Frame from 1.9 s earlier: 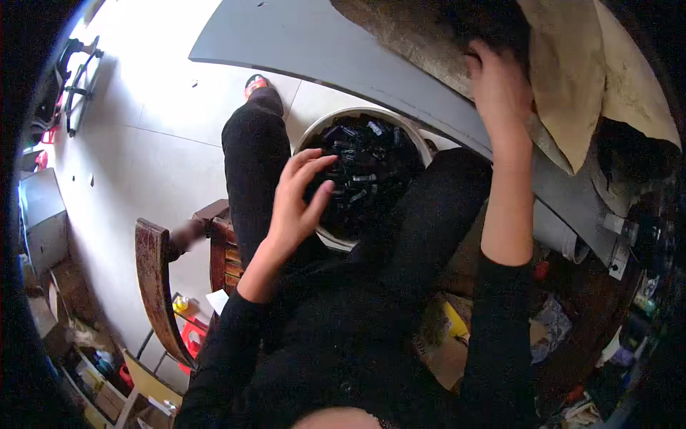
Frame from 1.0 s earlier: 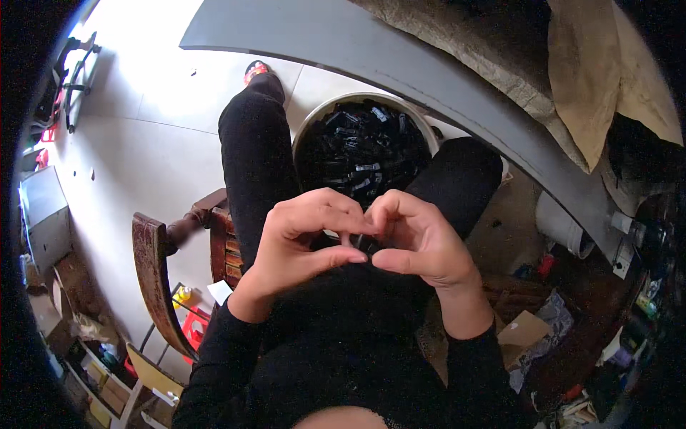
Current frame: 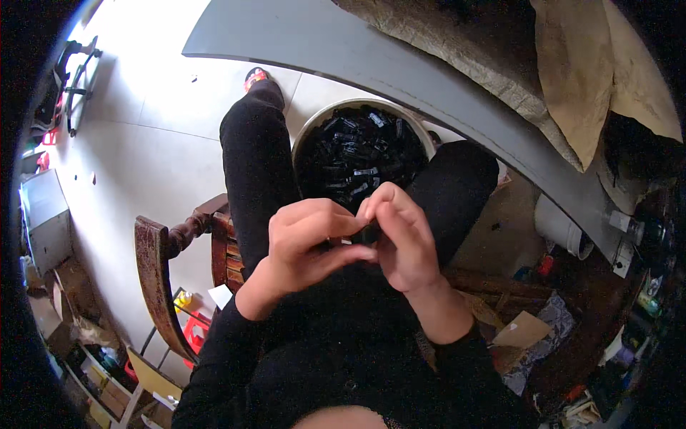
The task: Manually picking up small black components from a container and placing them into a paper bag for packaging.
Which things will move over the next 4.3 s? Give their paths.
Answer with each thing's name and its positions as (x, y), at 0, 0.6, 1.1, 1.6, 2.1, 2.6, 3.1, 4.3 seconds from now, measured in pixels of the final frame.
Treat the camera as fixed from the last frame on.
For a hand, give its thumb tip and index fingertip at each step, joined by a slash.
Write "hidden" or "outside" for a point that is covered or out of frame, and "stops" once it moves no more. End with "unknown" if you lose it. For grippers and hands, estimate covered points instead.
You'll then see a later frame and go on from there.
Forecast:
small black plastic component: (367, 234) (345, 260) hidden hidden hidden hidden hidden hidden
small black plastic component: hidden hidden hidden (403, 133) (391, 142) (391, 186) (379, 218) hidden
left hand: (370, 256)/(356, 228) (342, 277)/(344, 252) (278, 146)/(299, 175) (384, 143)/(388, 112) (391, 163)/(399, 123) (393, 201)/(375, 171) (371, 243)/(365, 201) (358, 203)/(375, 168)
right hand: (387, 203)/(363, 209) (355, 269)/(346, 253) (444, 34)/(442, 27) (474, 148)/(429, 109) (416, 133)/(418, 123) (415, 158)/(393, 158) (397, 220)/(352, 221) outside

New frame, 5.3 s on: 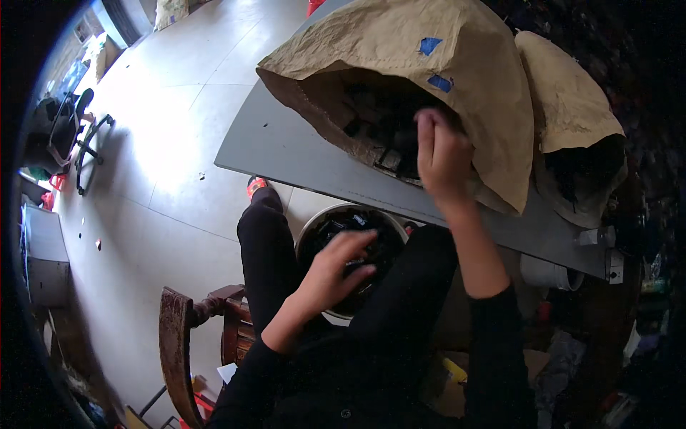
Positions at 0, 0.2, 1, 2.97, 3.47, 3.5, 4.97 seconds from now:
small black plastic component: hidden (371, 213) (366, 254) (350, 284) hidden hidden hidden
small black plastic component: hidden hidden hidden hidden (444, 158) (448, 161) (378, 268)
left hand: (370, 271)/(376, 237) (365, 231)/(355, 196) (365, 262)/(361, 250) (353, 310)/(344, 285) (336, 237)/(340, 250) (342, 236)/(346, 244) (376, 277)/(378, 253)
right hand: (424, 117)/(420, 114) (394, 185)/(388, 193) (375, 248)/(369, 242) (360, 280)/(364, 267) (439, 169)/(434, 162) (447, 168)/(439, 163) (388, 243)/(379, 250)

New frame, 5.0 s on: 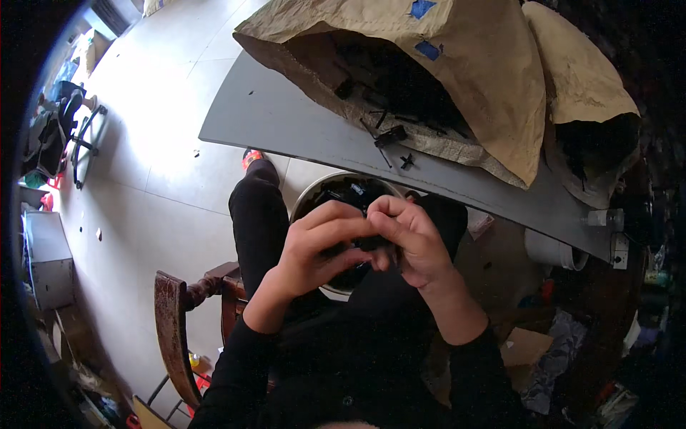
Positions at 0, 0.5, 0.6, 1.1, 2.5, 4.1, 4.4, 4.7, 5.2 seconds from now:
small black plastic component: (370, 242) (356, 270) (350, 291) (315, 230) hidden hidden hidden hidden hidden
small black plastic component: (390, 136) (390, 136) (390, 136) (385, 126) (354, 238) hidden hidden hidden hidden
small black plastic component: hidden hidden hidden hidden hidden (340, 222) (343, 228) (342, 240) (338, 229)
left hand: (368, 253)/(369, 226) (356, 282)/(345, 255) (347, 303)/(343, 283) (299, 219)/(310, 218) (358, 267)/(344, 233) (325, 229)/(324, 210) (331, 240)/(321, 224) (331, 249)/(324, 228) (336, 237)/(332, 219)
right hand: (380, 214)/(371, 222) (366, 266)/(354, 267) (356, 298)/(348, 293) (367, 151)/(381, 132) (386, 224)/(355, 226) (338, 222)/(315, 183) (367, 230)/(340, 215) (364, 246)/(347, 228) (352, 221)/(357, 223)

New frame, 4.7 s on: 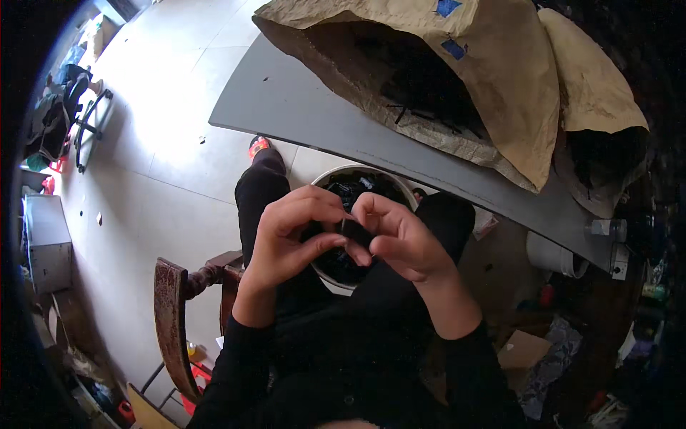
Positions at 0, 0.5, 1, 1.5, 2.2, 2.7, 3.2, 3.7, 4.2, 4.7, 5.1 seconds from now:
small black plastic component: (357, 233) (353, 221) (369, 230) (353, 276) hidden hidden hidden hidden hidden hidden hidden
small black plastic component: hidden hidden hidden hidden (412, 96) (402, 147) (382, 223) (365, 222) (374, 231) (370, 248) (359, 291)
left hand: (345, 242)/(339, 220) (349, 230)/(347, 211) (363, 251)/(350, 224) (351, 287)/(351, 266) (319, 197)/(324, 211) (365, 174)/(360, 151) (369, 229)/(371, 207) (370, 235)/(375, 209) (367, 241)/(382, 215) (370, 266)/(361, 237) (357, 300)/(360, 278)
right hand: (383, 240)/(363, 221) (368, 214)/(372, 217) (394, 217)/(364, 215) (357, 284)/(351, 277) (405, 102)/(416, 92) (405, 149)/(420, 139) (435, 243)/(404, 183) (377, 228)/(379, 218) (389, 227)/(389, 219) (391, 234)/(371, 233) (366, 293)/(353, 284)

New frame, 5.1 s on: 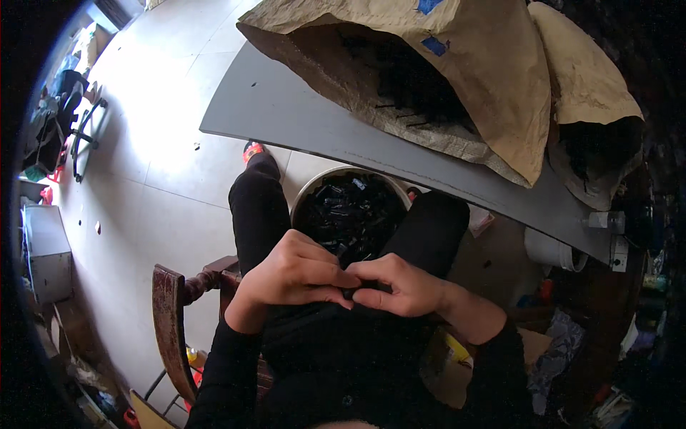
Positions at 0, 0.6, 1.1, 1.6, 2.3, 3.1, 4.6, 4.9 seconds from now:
small black plastic component: hidden (431, 111) (364, 218) (358, 233) (354, 253) hidden hidden hidden
small black plastic component: hidden hidden hidden hidden hidden (416, 121) (364, 238) (362, 246)
left hand: (348, 300)/(350, 279) (319, 206)/(322, 205) (354, 221)/(356, 202) (360, 247)/(358, 223) (352, 265)/(348, 244) (354, 239)/(362, 214) (357, 255)/(356, 224) (366, 269)/(347, 236)
right hand: (357, 294)/(345, 285) (433, 123)/(434, 117) (387, 212)/(379, 211) (371, 224)/(380, 224) (368, 241)/(357, 238) (405, 135)/(403, 123) (374, 220)/(361, 222) (380, 232)/(360, 223)

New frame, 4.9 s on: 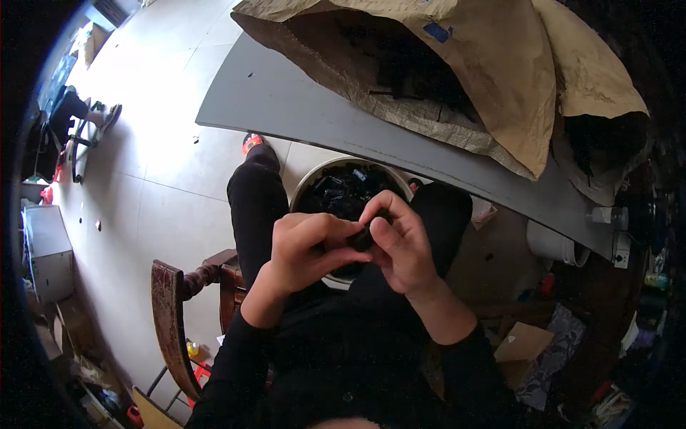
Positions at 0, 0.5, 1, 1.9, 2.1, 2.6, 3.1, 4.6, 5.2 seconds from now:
small black plastic component: (362, 239) (353, 275) hidden hidden hidden hidden hidden hidden hidden
small black plastic component: hidden hidden hidden (356, 221) (356, 256) (350, 284) (335, 314) hidden hidden
left hand: (367, 264)/(347, 230) (351, 284)/(353, 260) (302, 197)/(317, 208) (357, 234)/(352, 216) (357, 265)/(354, 250) (346, 298)/(339, 283) (334, 323)/(334, 306) (348, 258)/(346, 240) (351, 256)/(349, 243)
right hand: (381, 225)/(360, 216) (361, 278)/(354, 266) (395, 106)/(397, 94) (366, 221)/(367, 215) (369, 249)/(372, 248) (368, 262)/(349, 276) (338, 317)/(329, 315) (367, 265)/(360, 244) (361, 242)/(364, 238)

